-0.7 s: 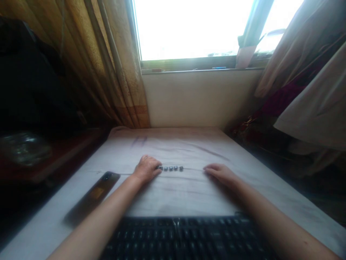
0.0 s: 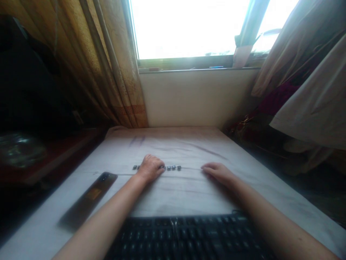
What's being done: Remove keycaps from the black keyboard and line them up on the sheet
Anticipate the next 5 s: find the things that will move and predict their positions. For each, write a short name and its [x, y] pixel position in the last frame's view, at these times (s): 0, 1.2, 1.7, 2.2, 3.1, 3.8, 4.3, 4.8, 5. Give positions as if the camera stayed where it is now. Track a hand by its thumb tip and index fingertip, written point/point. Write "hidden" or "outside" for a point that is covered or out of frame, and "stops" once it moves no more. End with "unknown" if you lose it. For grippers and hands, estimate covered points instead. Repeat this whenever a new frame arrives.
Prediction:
left hand: [163, 169]/[164, 168] [166, 170]/[168, 166] [145, 172]/[149, 169] [163, 172]/[164, 170] [161, 168]/[163, 167] [164, 166]/[163, 167] [165, 165]/[164, 167] [163, 164]/[164, 166] [160, 165]/[162, 165]
right hand: [202, 169]/[201, 170] [203, 169]/[201, 171] [181, 169]/[178, 167] [181, 168]/[178, 164] [184, 169]/[180, 164] stops

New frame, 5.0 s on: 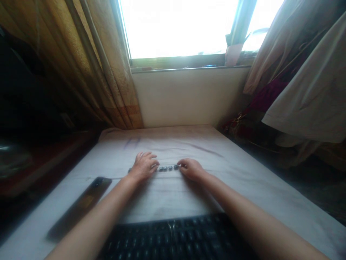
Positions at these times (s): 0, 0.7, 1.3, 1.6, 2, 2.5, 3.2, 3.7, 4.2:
wire keycap puller: [172, 235] [169, 235] [167, 235] [211, 183] [231, 179] [212, 184] [197, 205] [196, 198] [205, 185]
left hand: [156, 166]/[158, 167] [120, 220]/[126, 215] [114, 230]/[124, 223] [114, 234]/[124, 225] [116, 232]/[123, 226] [113, 229]/[120, 226] [115, 232]/[121, 227] [116, 231]/[123, 227] [118, 230]/[124, 227]
right hand: [181, 168]/[176, 165] [181, 239]/[164, 235] [186, 239]/[184, 247] [222, 229]/[216, 213] [221, 204]/[219, 202] [201, 202]/[204, 205] [194, 219]/[197, 227] [195, 213]/[202, 222] [198, 200]/[199, 205]

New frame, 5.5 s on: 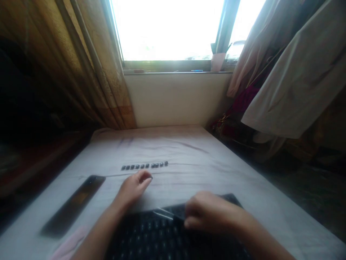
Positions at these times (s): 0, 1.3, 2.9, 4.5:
wire keycap puller: [179, 219] [180, 212] [180, 212] [238, 153]
black keycap: [151, 176] [170, 163] stops
left hand: [150, 179]/[150, 180] [134, 182]/[130, 187] [132, 180]/[129, 184] [141, 189]/[139, 189]
right hand: [189, 225]/[192, 227] [172, 164]/[171, 163] [175, 164]/[172, 161] [228, 158]/[230, 154]

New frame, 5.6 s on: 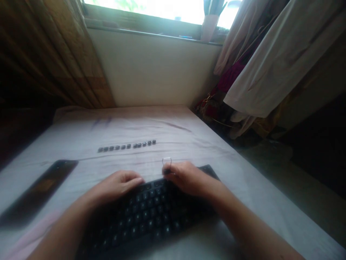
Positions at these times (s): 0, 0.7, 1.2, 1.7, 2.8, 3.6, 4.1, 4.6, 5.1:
wire keycap puller: [167, 170] [170, 166] [179, 154] [171, 161] [142, 203] [145, 199] stops
black keycap: hidden hidden [170, 177] [157, 179] hidden [151, 182] [164, 141] [159, 142] [158, 142]
left hand: [143, 181]/[141, 191] [145, 186]/[148, 190] [145, 185]/[147, 190] [158, 192]/[159, 182] unknown
right hand: [167, 177]/[164, 180] [168, 173]/[167, 174] [173, 161]/[174, 161] [164, 169]/[165, 168] [148, 197]/[147, 202] [151, 184]/[146, 178] [165, 142]/[163, 141] [160, 143]/[157, 142] [160, 143]/[157, 142]

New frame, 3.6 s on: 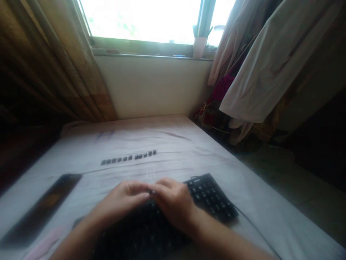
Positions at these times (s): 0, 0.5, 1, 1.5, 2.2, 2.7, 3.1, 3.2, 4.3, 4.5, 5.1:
wire keycap puller: [146, 210] [147, 208] [147, 208] [147, 208] [145, 204] [143, 201] [194, 152] [190, 156] [171, 172] [168, 176] [169, 177]
black keycap: [151, 192] [164, 150] [159, 151] stops
left hand: [152, 196]/[158, 192] [126, 187]/[127, 181] [126, 188]/[128, 184] [126, 188]/[127, 186] [126, 190]/[126, 193] [127, 198]/[128, 192] outside/[152, 200] outside/[151, 198] [104, 195]/[106, 201] [102, 194]/[104, 201] [104, 198]/[106, 201]
right hand: [151, 193]/[146, 188] [165, 151]/[163, 151] [160, 152]/[158, 151] [160, 152]/[158, 151] [154, 192]/[145, 195] [154, 192]/[153, 195] [188, 158]/[187, 157] [183, 162]/[185, 163] [169, 178]/[167, 181] [166, 182]/[166, 185] [167, 182]/[166, 184]

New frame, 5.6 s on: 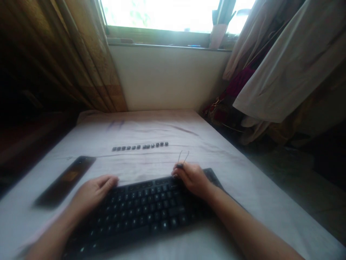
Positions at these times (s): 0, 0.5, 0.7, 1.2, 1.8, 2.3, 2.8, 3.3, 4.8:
wire keycap puller: [180, 166] [176, 168] [178, 166] [182, 161] [164, 212] [164, 212] [164, 212] [164, 212] hidden
black keycap: hidden hidden hidden hidden hidden [169, 176] [156, 195] [154, 195] [174, 143]
left hand: [117, 178]/[117, 183] [117, 179]/[117, 182] [117, 179]/[117, 182] [118, 180]/[118, 184] [118, 180]/[119, 184] [123, 184]/[124, 177] [150, 202]/[159, 191] [151, 200]/[156, 194] [99, 166]/[105, 167]
right hand: [176, 170]/[174, 174] [173, 173]/[173, 176] [176, 169]/[176, 174] [176, 166]/[177, 174] [171, 181]/[170, 179] [167, 175]/[168, 182] [154, 196]/[159, 204] [157, 193]/[151, 190] [176, 143]/[173, 142]

